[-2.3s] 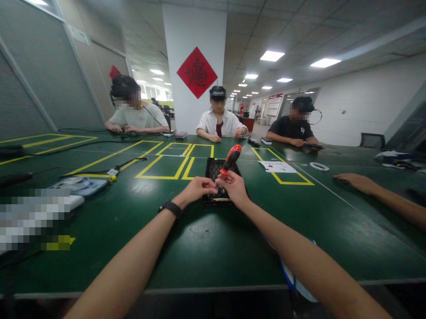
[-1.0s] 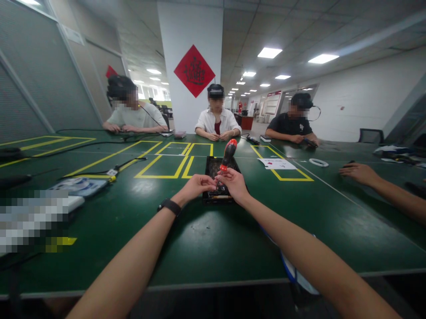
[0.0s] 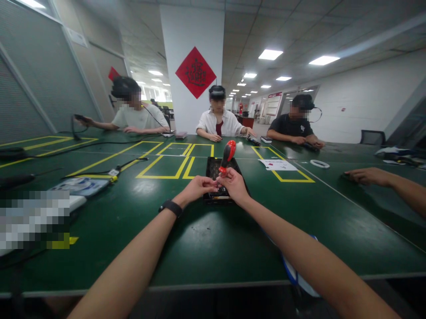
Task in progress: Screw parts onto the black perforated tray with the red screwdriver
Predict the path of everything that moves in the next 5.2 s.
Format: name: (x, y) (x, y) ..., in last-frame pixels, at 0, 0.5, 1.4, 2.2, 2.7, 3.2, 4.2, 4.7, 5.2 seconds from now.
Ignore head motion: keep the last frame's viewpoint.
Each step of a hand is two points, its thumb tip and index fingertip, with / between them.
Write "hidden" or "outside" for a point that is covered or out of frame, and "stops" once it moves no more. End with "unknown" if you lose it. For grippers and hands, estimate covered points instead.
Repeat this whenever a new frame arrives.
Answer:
red and black screwdriver: (224, 165) (224, 161) (223, 163) (224, 163) (224, 162) (227, 164) (236, 163) (247, 177) (245, 173)
left hand: (218, 191)/(218, 188) (217, 187)/(219, 189) (218, 189)/(221, 185) (219, 191)/(218, 188) (218, 190)/(219, 192) (220, 192)/(217, 189) (202, 173)/(206, 173) (208, 177)/(208, 171) (206, 179)/(209, 172)
right hand: (219, 179)/(222, 175) (220, 177)/(218, 172) (219, 179)/(216, 172) (219, 178)/(218, 174) (222, 175)/(217, 173) (220, 177)/(222, 174) (236, 163)/(231, 167) (248, 178)/(251, 182) (229, 186)/(228, 186)

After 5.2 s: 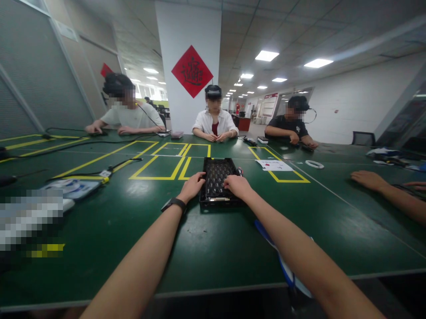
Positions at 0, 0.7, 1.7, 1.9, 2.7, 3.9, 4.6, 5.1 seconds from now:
red and black screwdriver: (240, 174) (240, 174) (240, 174) (240, 174) (240, 174) hidden (244, 156) (233, 161)
left hand: (203, 180)/(205, 173) (204, 179)/(206, 174) (204, 179)/(206, 174) (204, 179)/(206, 174) (204, 179)/(206, 174) (204, 179)/(206, 175) (229, 183)/(227, 183) (227, 187)/(227, 187)
right hand: (226, 187)/(225, 187) (224, 194)/(223, 190) (224, 194)/(222, 196) (224, 193)/(221, 194) (226, 196)/(222, 194) (234, 175)/(232, 174) (240, 165)/(235, 168) (229, 170)/(225, 174)

